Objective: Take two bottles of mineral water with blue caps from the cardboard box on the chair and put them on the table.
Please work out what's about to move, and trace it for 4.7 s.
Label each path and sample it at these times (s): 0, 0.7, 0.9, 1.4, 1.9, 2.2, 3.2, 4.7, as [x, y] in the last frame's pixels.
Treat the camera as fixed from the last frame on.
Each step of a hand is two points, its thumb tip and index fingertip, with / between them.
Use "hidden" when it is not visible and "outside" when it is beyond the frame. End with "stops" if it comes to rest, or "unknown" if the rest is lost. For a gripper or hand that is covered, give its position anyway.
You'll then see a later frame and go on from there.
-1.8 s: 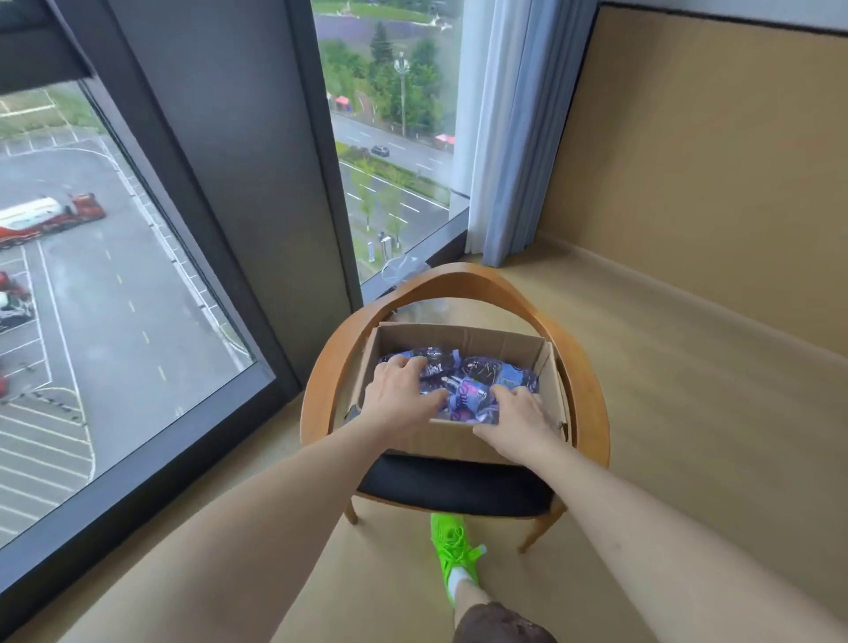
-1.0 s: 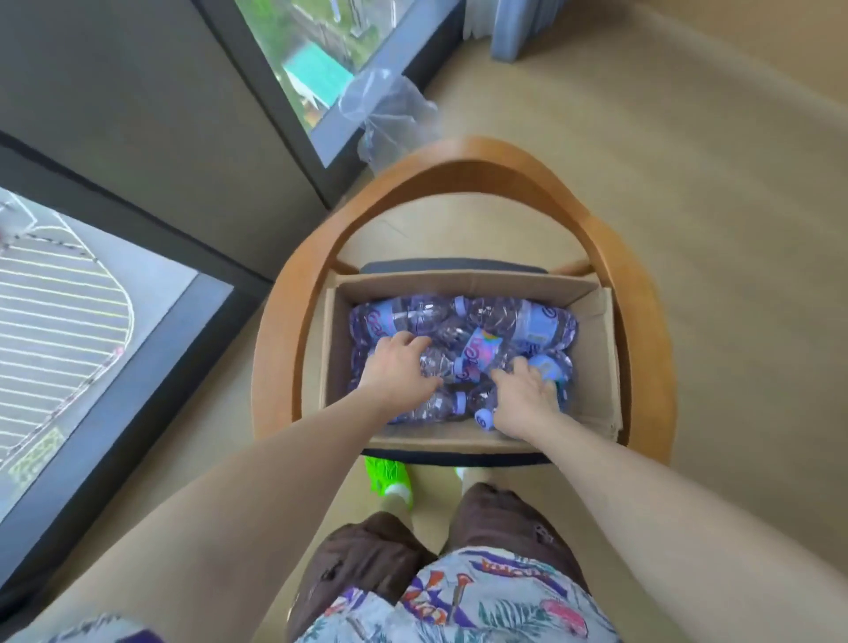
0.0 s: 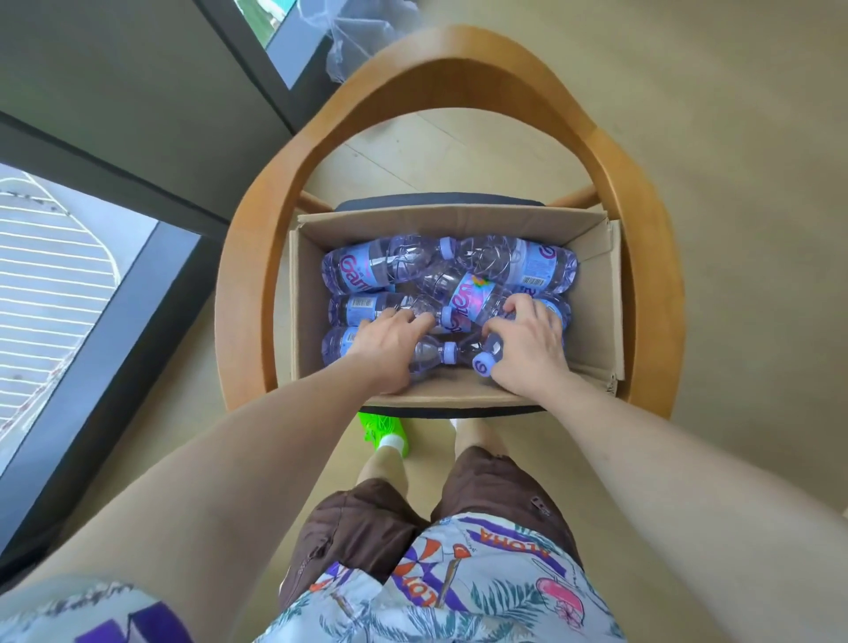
blue-capped water bottle: [384, 349] [387, 306] [331, 265] outside outside hidden hidden hidden
blue-capped water bottle: [523, 331] [502, 311] [466, 283] [64, 50] hidden hidden hidden hidden
left hand: [404, 367]/[420, 330] [416, 309]/[399, 269] [399, 246]/[374, 192] outside unknown
right hand: [494, 362]/[486, 338] [469, 284]/[510, 242] [457, 224]/[491, 206] outside unknown

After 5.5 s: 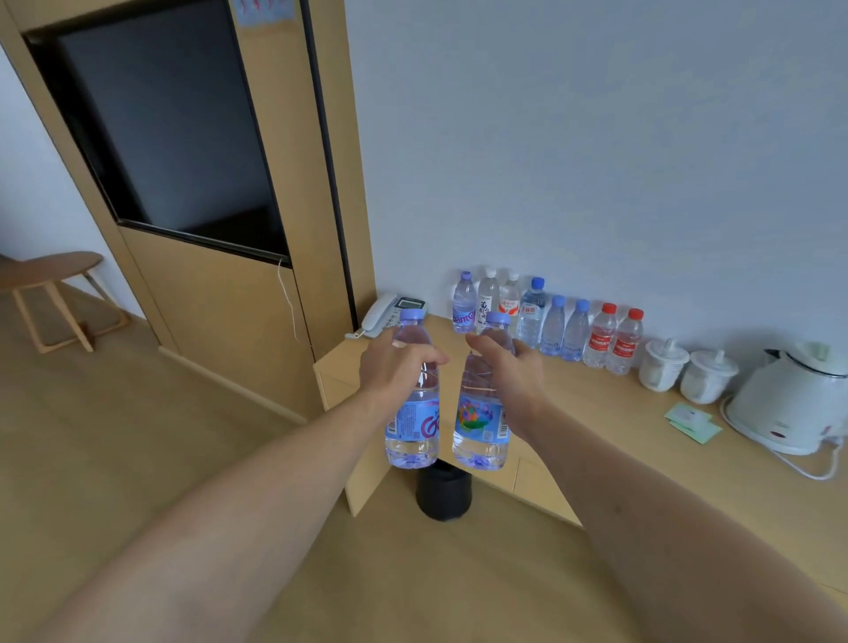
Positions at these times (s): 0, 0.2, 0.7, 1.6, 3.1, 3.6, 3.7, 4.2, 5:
blue-capped water bottle: [412, 391] [407, 353] [385, 297] [421, 273] [434, 275] [431, 271] stops
blue-capped water bottle: [484, 395] [476, 374] [448, 336] [464, 324] [456, 320] [445, 320] [441, 319] stops
left hand: [445, 359]/[427, 348] [440, 334]/[423, 331] [421, 283]/[414, 291] [448, 276]/[441, 281] [446, 287]/[444, 277] [441, 287]/[438, 276] [440, 286]/[437, 275] [424, 282]/[425, 273] [412, 278]/[410, 271]
right hand: [466, 341]/[472, 346] [460, 322]/[465, 327] [429, 289]/[438, 296] [443, 290]/[453, 294] [439, 304]/[452, 294] [435, 299]/[440, 292] [436, 300]/[434, 289] [425, 298]/[434, 289] [430, 293]/[433, 286]

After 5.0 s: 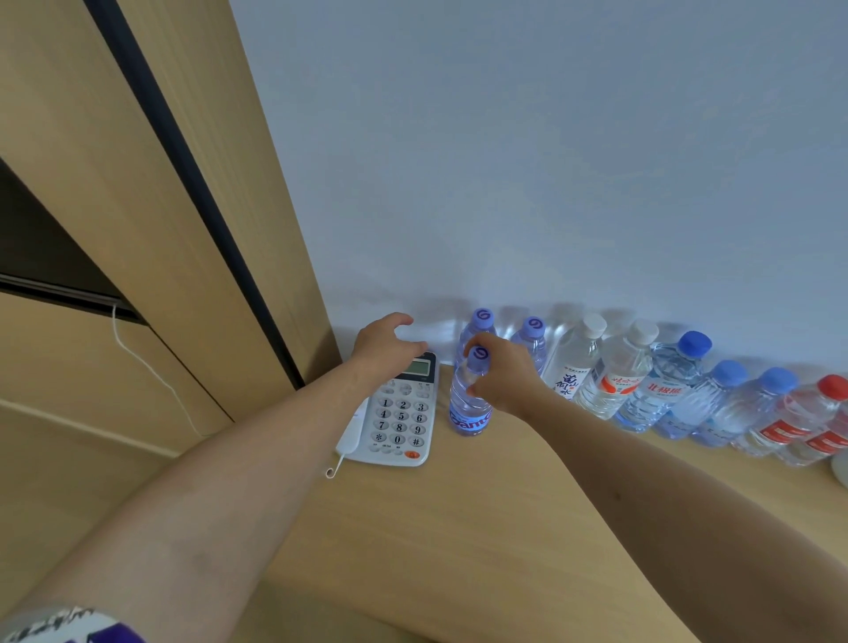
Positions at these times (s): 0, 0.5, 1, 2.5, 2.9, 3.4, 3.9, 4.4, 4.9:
left hand: [423, 340]/[410, 315] [415, 344]/[405, 309] [524, 398]/[522, 352] unknown
right hand: [472, 376]/[470, 355] [484, 381]/[483, 346] [570, 454]/[603, 395] unknown

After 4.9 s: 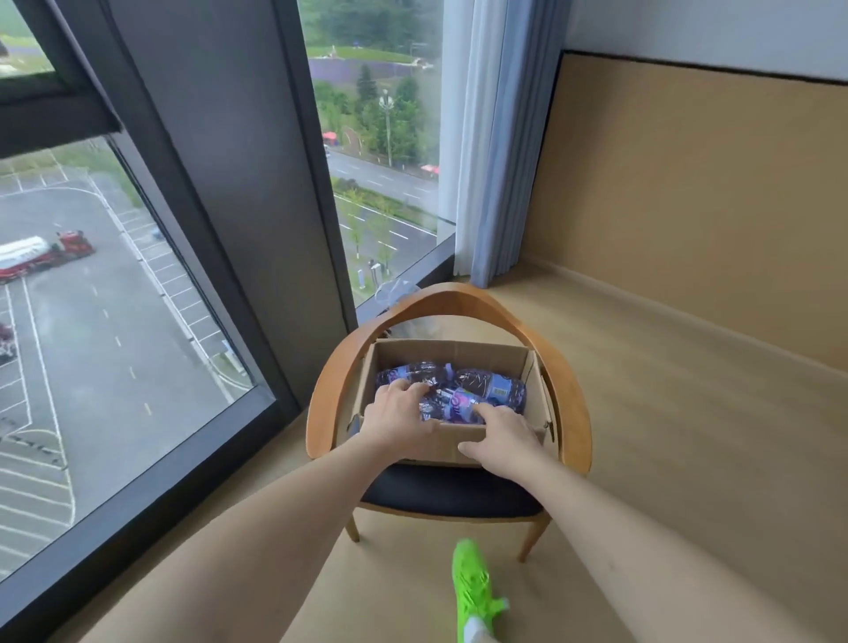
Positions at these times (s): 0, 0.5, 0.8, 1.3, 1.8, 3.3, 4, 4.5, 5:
blue-capped water bottle: [412, 377] [412, 377] [412, 377] [411, 381] [407, 386] [311, 285] [52, 480] hidden hidden
blue-capped water bottle: [488, 386] [488, 386] [488, 386] [487, 384] [484, 394] [380, 277] [183, 356] outside hidden
left hand: [439, 417]/[426, 381] [423, 365]/[408, 350] [429, 369]/[417, 350] [425, 391]/[420, 371] [422, 402]/[426, 381] [333, 259]/[318, 258] [41, 391]/outside unknown
right hand: [456, 441]/[475, 403] [447, 385]/[460, 370] [464, 385]/[472, 374] [479, 396]/[484, 377] [479, 404]/[486, 388] [355, 268]/[369, 266] [129, 358]/[134, 343] unknown

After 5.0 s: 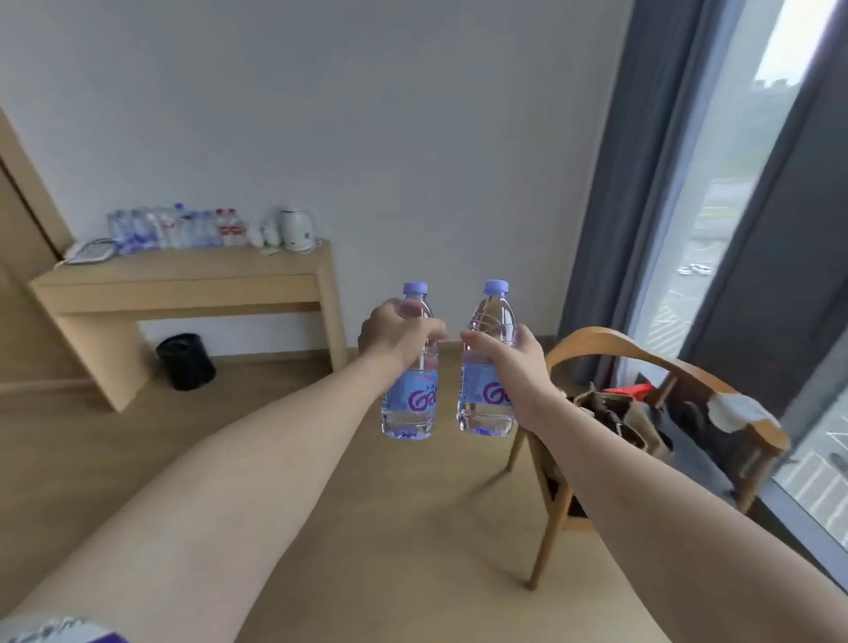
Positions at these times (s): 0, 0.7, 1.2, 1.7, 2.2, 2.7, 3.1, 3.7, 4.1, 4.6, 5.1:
blue-capped water bottle: [411, 363] [159, 288] [102, 273] [39, 237] [43, 234] [53, 216] [74, 208] [105, 216] [116, 217] stops
blue-capped water bottle: [489, 361] [228, 277] [157, 259] [98, 233] [87, 228] [91, 214] [112, 212] [138, 225] stops
left hand: [445, 327]/[426, 319] [187, 271]/[170, 271] [120, 257]/[105, 262] [64, 228]/[54, 232] [65, 226]/[55, 232] [67, 205]/[65, 216] [99, 205]/[99, 211] [136, 221]/[131, 219] [133, 229]/[136, 224] stops
right hand: [464, 334]/[485, 332] [205, 258]/[222, 266] [134, 245]/[155, 255] [81, 221]/[105, 231] [72, 217]/[94, 228] [80, 205]/[99, 214] [106, 205]/[123, 211] [133, 228]/[150, 224] [136, 226]/[149, 224] stops

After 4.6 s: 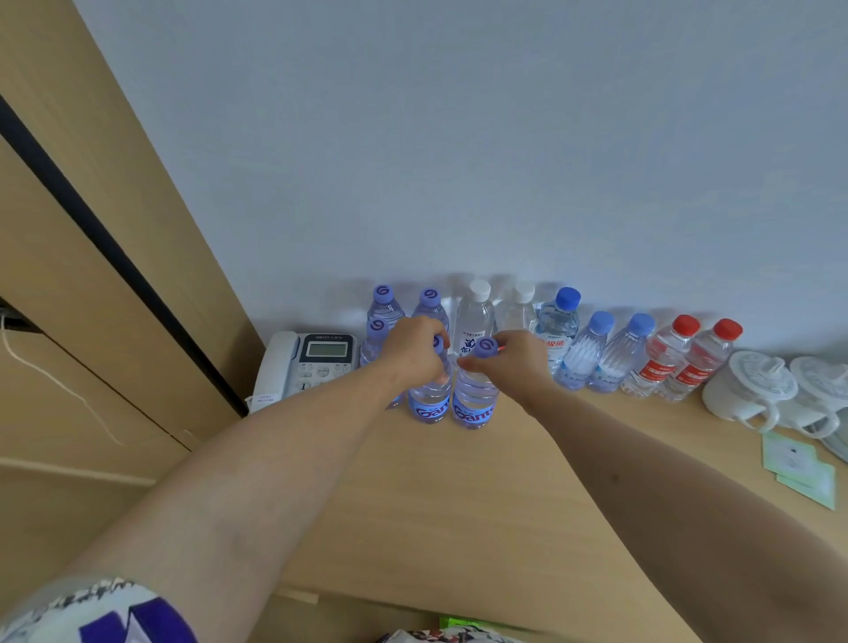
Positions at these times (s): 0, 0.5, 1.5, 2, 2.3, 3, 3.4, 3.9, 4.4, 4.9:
left hand: [441, 377]/[443, 347] [429, 355]/[439, 336] [510, 346]/[511, 298] [781, 487]/[795, 406] outside unknown
right hand: [459, 361]/[479, 361] [454, 348]/[471, 352] [534, 374]/[572, 324] [777, 524]/outside outside unknown

